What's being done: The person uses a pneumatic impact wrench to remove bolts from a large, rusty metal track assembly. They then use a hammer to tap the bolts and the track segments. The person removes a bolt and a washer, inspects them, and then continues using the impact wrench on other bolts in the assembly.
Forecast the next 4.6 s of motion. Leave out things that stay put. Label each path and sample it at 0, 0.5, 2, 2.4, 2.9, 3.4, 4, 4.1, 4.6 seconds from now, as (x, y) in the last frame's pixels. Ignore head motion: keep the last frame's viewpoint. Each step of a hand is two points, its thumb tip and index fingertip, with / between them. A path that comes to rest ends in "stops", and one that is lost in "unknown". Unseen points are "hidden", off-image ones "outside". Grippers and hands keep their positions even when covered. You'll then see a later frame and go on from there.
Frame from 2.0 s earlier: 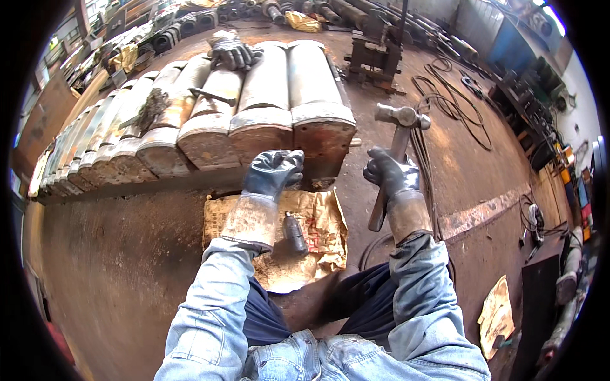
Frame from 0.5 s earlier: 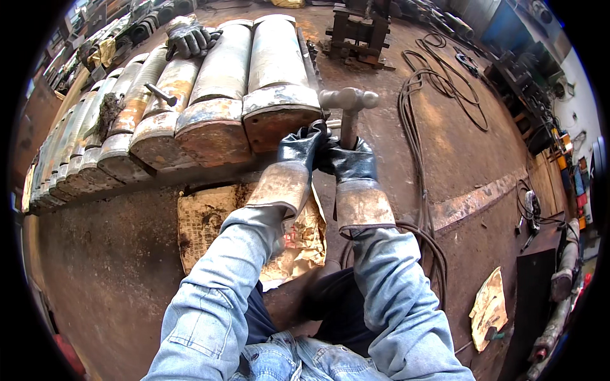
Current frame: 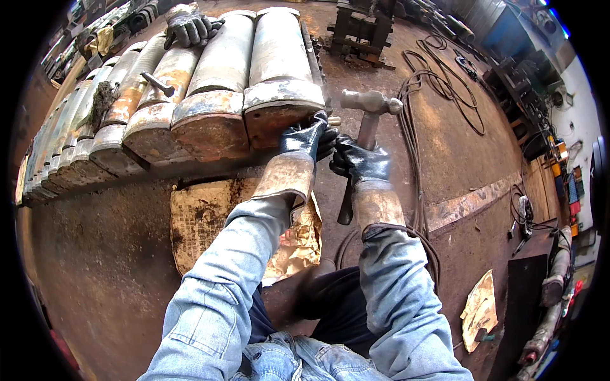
ball-peen hammer: (367, 133) (367, 136) (342, 182) (340, 163) (341, 163) (337, 171) (342, 160) (339, 160) (272, 92)
left hand: (325, 120)/(328, 124) (315, 111)/(330, 117) (312, 116)/(332, 117) (309, 109)/(332, 116) (307, 108)/(338, 117) (291, 104)/(323, 115) (300, 111)/(321, 117) (302, 113)/(322, 121) (232, 187)/(241, 188)
right hand: (340, 137)/(345, 141) (339, 143)/(345, 148) (342, 184)/(344, 177) (338, 162)/(339, 155) (345, 163)/(345, 154) (343, 172)/(344, 161) (346, 159)/(345, 157) (338, 165)/(339, 162) (288, 89)/(291, 82)

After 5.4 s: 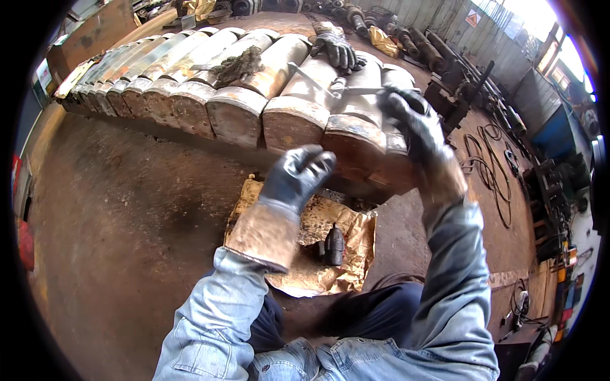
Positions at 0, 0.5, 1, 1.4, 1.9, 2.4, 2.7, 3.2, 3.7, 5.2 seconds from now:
dark impact wrench: (333, 246) (333, 246) (333, 246) (333, 246) (333, 246) (334, 249) (332, 241) (383, 232) (429, 224) (420, 212)
left hand: (322, 157)/(322, 149) (313, 131)/(318, 147) (231, 114)/(255, 115) (195, 116)/(222, 114) (217, 109)/(247, 106) (226, 108)/(254, 106) (232, 108)/(256, 107) unknown
right hand: (394, 96)/(388, 89) (361, 226)/(310, 165) (330, 143)/(320, 129) (295, 75)/(305, 63) (382, 211)/(381, 208) (320, 258)/(334, 243) (318, 247)/(329, 240) (368, 232)/(365, 234) (411, 216)/(411, 217) (403, 209)/(405, 209)

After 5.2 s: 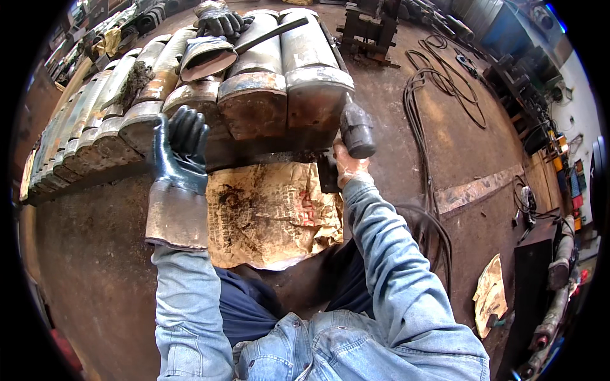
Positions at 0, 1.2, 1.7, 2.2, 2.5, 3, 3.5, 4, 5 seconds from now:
dark impact wrench: (354, 138) (419, 145) (450, 161) (463, 201) (465, 203) (456, 195) (392, 164) (322, 169) (300, 189)
steel hex bit socket: (348, 98) hidden hidden hidden hidden (353, 166) (233, 178) (196, 225) (177, 193)
left hand: (160, 116)/(182, 110) (289, 152)/(286, 149) (342, 184)/(336, 173) (352, 152)/(350, 136) (349, 145)/(347, 143) (352, 170)/(352, 171) (234, 179)/(231, 166) (213, 221)/(201, 204) (164, 203)/(161, 189)
right hand: (336, 143)/(341, 142) (395, 139)/(406, 123) (434, 164)/(433, 156) (445, 186)/(441, 182) (438, 185)/(437, 181) (427, 182)/(433, 173) (361, 167)/(367, 155) (309, 177)/(311, 160) (302, 186)/(293, 180)

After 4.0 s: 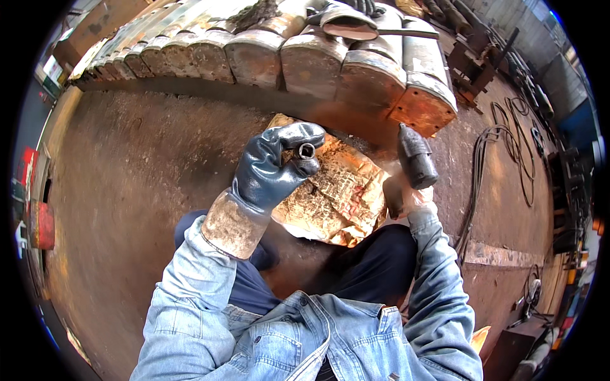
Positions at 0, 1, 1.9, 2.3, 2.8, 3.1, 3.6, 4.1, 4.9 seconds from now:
dark impact wrench: (414, 164) (366, 179) (366, 185) (368, 185) (365, 180) stops
steel hex bit socket: (306, 151) (265, 127) (276, 123) (277, 124) (276, 117) (275, 113) (274, 107) (256, 95) (320, 132)
left hand: (314, 159)/(314, 137) (264, 121)/(264, 108) (269, 119)/(279, 113) (276, 124)/(278, 117) (269, 126)/(270, 115) (274, 112)/(273, 104) (280, 111)/(279, 99) (259, 97)/(257, 83) (325, 142)/(335, 125)
right hand: (394, 167)/(400, 154) (367, 176)/(361, 167) (355, 181)/(363, 168) (367, 195)/(368, 191) (409, 114)/(410, 100) (342, 38)/(347, 33) (317, 9)/outside outside (304, 151)/(291, 137)

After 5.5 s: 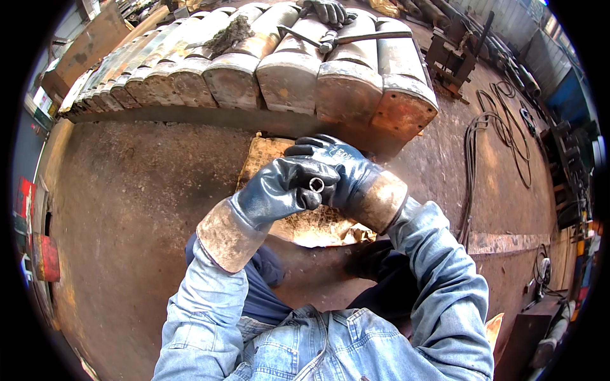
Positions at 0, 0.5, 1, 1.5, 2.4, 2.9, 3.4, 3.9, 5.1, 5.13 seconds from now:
steel hex bit socket: (316, 185) (314, 187) (297, 174) (296, 161) (301, 173) (302, 167) (298, 157) (340, 112) hidden hidden
left hand: (322, 200)/(332, 177) (318, 207)/(336, 179) (303, 193)/(312, 157) (302, 180)/(304, 152) (306, 173)/(309, 171) (305, 175)/(316, 175) (293, 155)/(314, 175) (258, 120)/(300, 152) (274, 110)/(305, 133) (275, 109)/(306, 133)
right hand: (300, 189)/(288, 172) (309, 190)/(303, 157) (358, 106)/(337, 114) (304, 177)/(294, 131) (310, 186)/(308, 163) (313, 182)/(300, 156) (312, 176)/(298, 160) (352, 128)/(342, 101) (370, 84)/(366, 61) (371, 85)/(367, 62)

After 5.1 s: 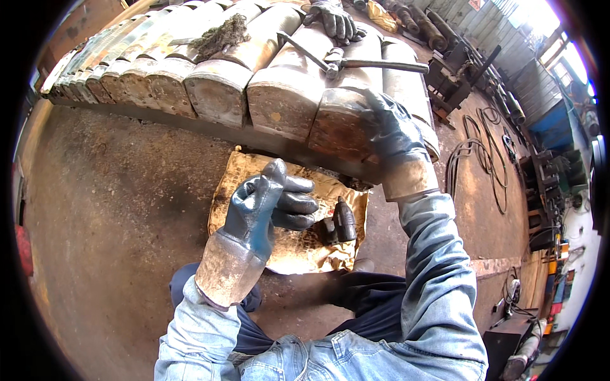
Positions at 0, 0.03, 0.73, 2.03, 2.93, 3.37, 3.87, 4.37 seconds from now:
steel hex bit socket: hidden hidden hidden (318, 154) (324, 169) (328, 177) hidden hidden
left hand: (271, 162)/(302, 187) (272, 162)/(303, 186) (303, 177)/(308, 170) (288, 160)/(299, 179) (283, 163)/(295, 171) (315, 171)/(319, 170) (312, 178)/(316, 185) (327, 204)/(336, 202)
right hand: (370, 119)/(371, 93) (371, 120)/(372, 94) (325, 188)/(316, 156) (329, 166)/(325, 131) (370, 112)/(368, 96) (341, 174)/(335, 147) (320, 204)/(316, 171) (334, 203)/(325, 189)

